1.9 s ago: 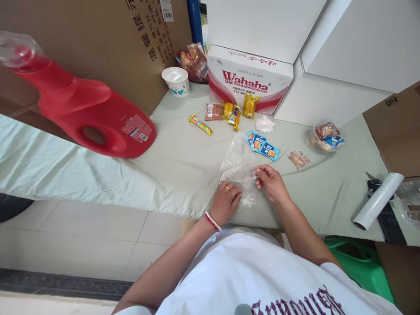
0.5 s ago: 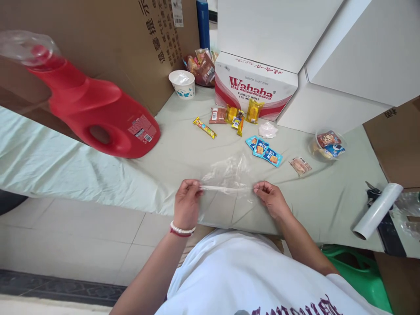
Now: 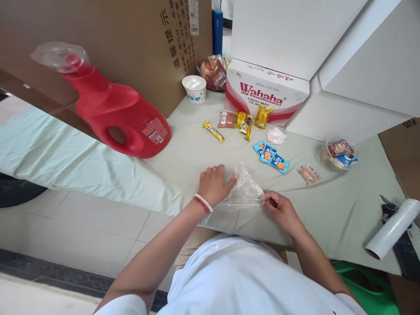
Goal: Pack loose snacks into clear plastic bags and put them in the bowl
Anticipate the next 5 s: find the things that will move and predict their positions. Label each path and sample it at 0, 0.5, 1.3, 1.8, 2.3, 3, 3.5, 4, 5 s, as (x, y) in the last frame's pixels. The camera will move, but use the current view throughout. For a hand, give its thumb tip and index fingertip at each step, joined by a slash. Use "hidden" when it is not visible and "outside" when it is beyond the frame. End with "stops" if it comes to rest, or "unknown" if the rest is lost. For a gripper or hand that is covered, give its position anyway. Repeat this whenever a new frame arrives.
clear plastic bag: (243, 189) (241, 189) (240, 191) (245, 183) (247, 195) (247, 195) (247, 195) (243, 189) (249, 177)
yellow wrapped cake: (262, 116) (262, 116) (262, 116) (262, 116) (255, 141) (243, 177) (244, 182) stops
left hand: (232, 178)/(225, 176) (227, 173)/(226, 181) (218, 178)/(222, 174) (226, 173)/(225, 160) (227, 177)/(224, 163) (231, 186)/(230, 171) (223, 189)/(229, 177) (209, 212)/(219, 198) (218, 171)/(215, 171)
right hand: (262, 203)/(261, 204) (256, 170)/(255, 173) (275, 166)/(273, 173) (274, 157)/(272, 158) unknown

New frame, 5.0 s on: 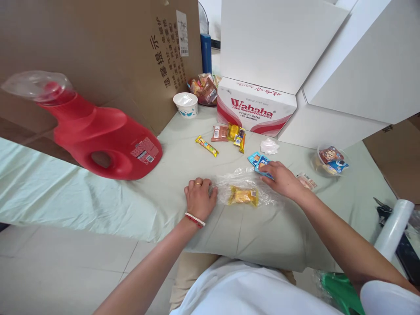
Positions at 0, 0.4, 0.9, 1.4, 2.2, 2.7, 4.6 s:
clear plastic bag: (246, 189) (245, 189) (249, 188) (242, 193) (243, 194) (242, 195) (346, 164)
yellow wrapped cake: (243, 196) (243, 196) (243, 196) (242, 196) (237, 195) (236, 195) (348, 164)
left hand: (215, 187)/(211, 187) (217, 189)/(207, 171) (223, 183)/(207, 164) (219, 180)/(212, 173) (212, 194)/(217, 194) (227, 190)/(227, 194) unknown
right hand: (261, 178)/(258, 175) (233, 174)/(229, 172) (235, 176)/(233, 166) (245, 180)/(245, 183) (243, 204)/(231, 198) (246, 210)/(236, 191) (355, 170)/(356, 159)

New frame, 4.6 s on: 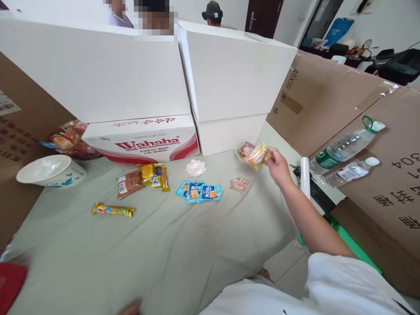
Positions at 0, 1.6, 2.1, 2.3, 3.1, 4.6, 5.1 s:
clear plastic bag: (257, 156) (248, 156) stops
yellow wrapped cake: (257, 156) (248, 157) stops
white paper cup: (51, 172) (61, 181) (175, 242) (175, 243) (183, 238) hidden hidden
bunch of folded plastic bags: (47, 169) (58, 177) (179, 243) (179, 244) (195, 160) (190, 163) (190, 163)
right hand: (263, 159)/(261, 150) (258, 208)/(255, 203) (180, 246)/(172, 235) (180, 244)/(175, 237) (187, 163)/(196, 157) (271, 164)/(271, 162) unknown

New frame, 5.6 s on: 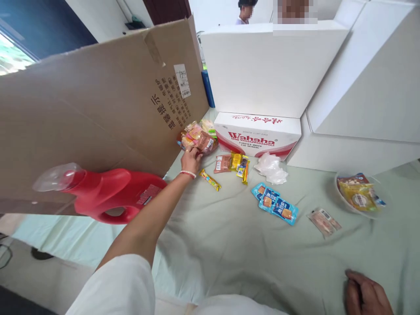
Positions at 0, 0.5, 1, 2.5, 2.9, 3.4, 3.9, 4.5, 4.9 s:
bunch of folded plastic bags: (270, 166) (270, 166) (270, 166) (270, 166) (270, 166) (270, 166) (270, 166) (320, 186) (298, 206)
pink plastic bowl: (199, 142) (238, 194) (256, 176) outside outside outside outside stops
pile of assorted snack packets: (199, 136) (235, 185) (243, 176) (239, 175) stops
left hand: (202, 154)/(202, 150) (218, 217)/(212, 210) (231, 187)/(229, 193) (272, 202)/(282, 197) (261, 202)/(272, 197) (250, 200)/(260, 202) (225, 258)/(235, 256) (220, 261)/(227, 259) (228, 261)/(234, 258)
right hand: (349, 283)/(346, 273) (350, 282)/(346, 273) (351, 282)/(345, 272) outside (418, 215)/(413, 209) outside/(408, 277) (288, 159)/(288, 165) (324, 185)/(327, 178) (314, 187)/(313, 181)

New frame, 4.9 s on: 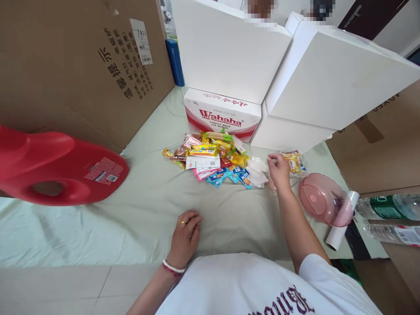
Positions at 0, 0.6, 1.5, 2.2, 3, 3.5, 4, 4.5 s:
clear plastic bag: hidden (241, 165) (232, 204) (233, 211) (227, 216) (235, 210) (232, 226) (239, 224)
left hand: (197, 223)/(203, 220) (198, 224)/(204, 223) (232, 210)/(230, 211) (215, 203)/(209, 207) (208, 205)/(208, 208) (215, 209)/(216, 207) (230, 221)/(224, 217) (213, 209)/(215, 225)
right hand: (267, 158)/(267, 155) (244, 163)/(241, 161) (240, 209)/(238, 203) (254, 211)/(256, 213) (240, 204)/(241, 204) (216, 228)/(220, 228) (237, 217)/(239, 219) (271, 217)/(266, 208)

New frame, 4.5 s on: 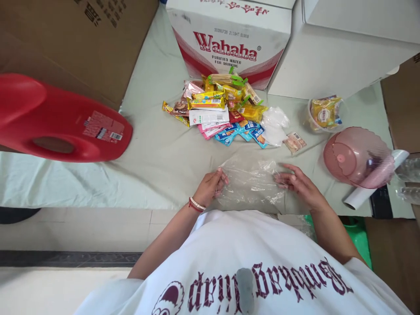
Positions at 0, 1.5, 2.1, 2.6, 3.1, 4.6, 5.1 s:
clear plastic bag: (251, 182) (242, 178) (240, 178) (240, 178) (240, 178) (231, 172) (230, 166)
white snack packet: (209, 116) (209, 116) (209, 116) (209, 116) (204, 120) (235, 176) (235, 176)
yellow snack bar: (207, 101) (207, 101) (206, 93) (212, 88) (215, 93) stops
left hand: (223, 167)/(226, 182) (224, 192)/(217, 164) (223, 194)/(217, 167) (223, 193)/(217, 167) (223, 193)/(217, 166) (206, 186)/(208, 190) (205, 166)/(202, 165)
right hand: (287, 177)/(282, 168) (262, 158)/(257, 159) (215, 108)/(211, 100) (220, 103)/(221, 103) (216, 127)/(211, 115) (261, 178)/(260, 181) (233, 152)/(232, 144)

